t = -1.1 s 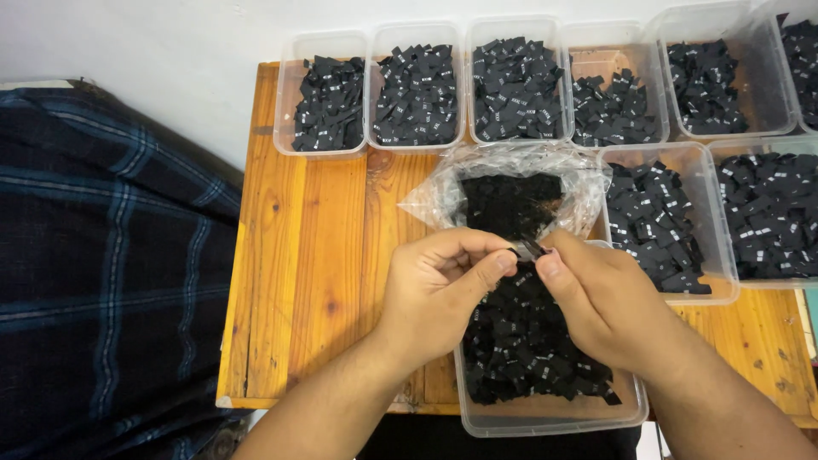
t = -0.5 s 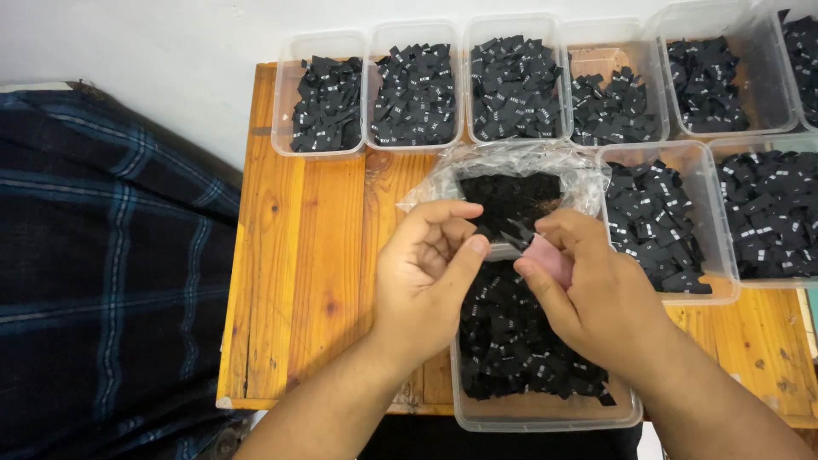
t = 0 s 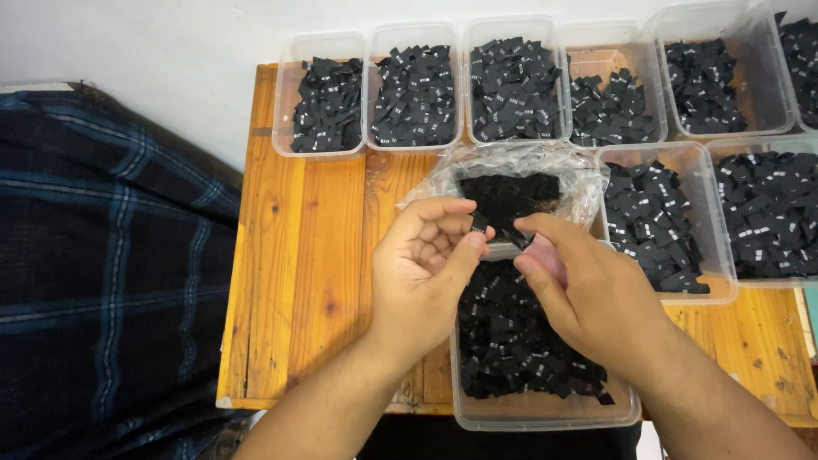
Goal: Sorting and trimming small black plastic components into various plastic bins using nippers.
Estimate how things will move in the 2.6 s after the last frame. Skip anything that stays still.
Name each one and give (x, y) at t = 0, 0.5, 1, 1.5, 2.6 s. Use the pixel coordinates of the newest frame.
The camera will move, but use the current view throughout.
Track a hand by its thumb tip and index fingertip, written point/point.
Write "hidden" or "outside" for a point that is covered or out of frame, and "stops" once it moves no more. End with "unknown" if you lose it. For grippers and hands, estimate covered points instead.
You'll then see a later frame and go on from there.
pink-handled nippers: (541, 252) (549, 252) (562, 252) (589, 257) (595, 270)
small black fabric label: (479, 224) (482, 226) (483, 247) (505, 253) (529, 267)
left hand: (478, 236)/(472, 211) (483, 242)/(476, 211) (489, 248)/(490, 244) (502, 265)/(491, 260) (529, 277)/(528, 264)
right hand: (527, 266)/(524, 221) (528, 267)/(536, 201) (537, 263)/(539, 220) (558, 254)/(558, 244) (544, 273)/(542, 275)

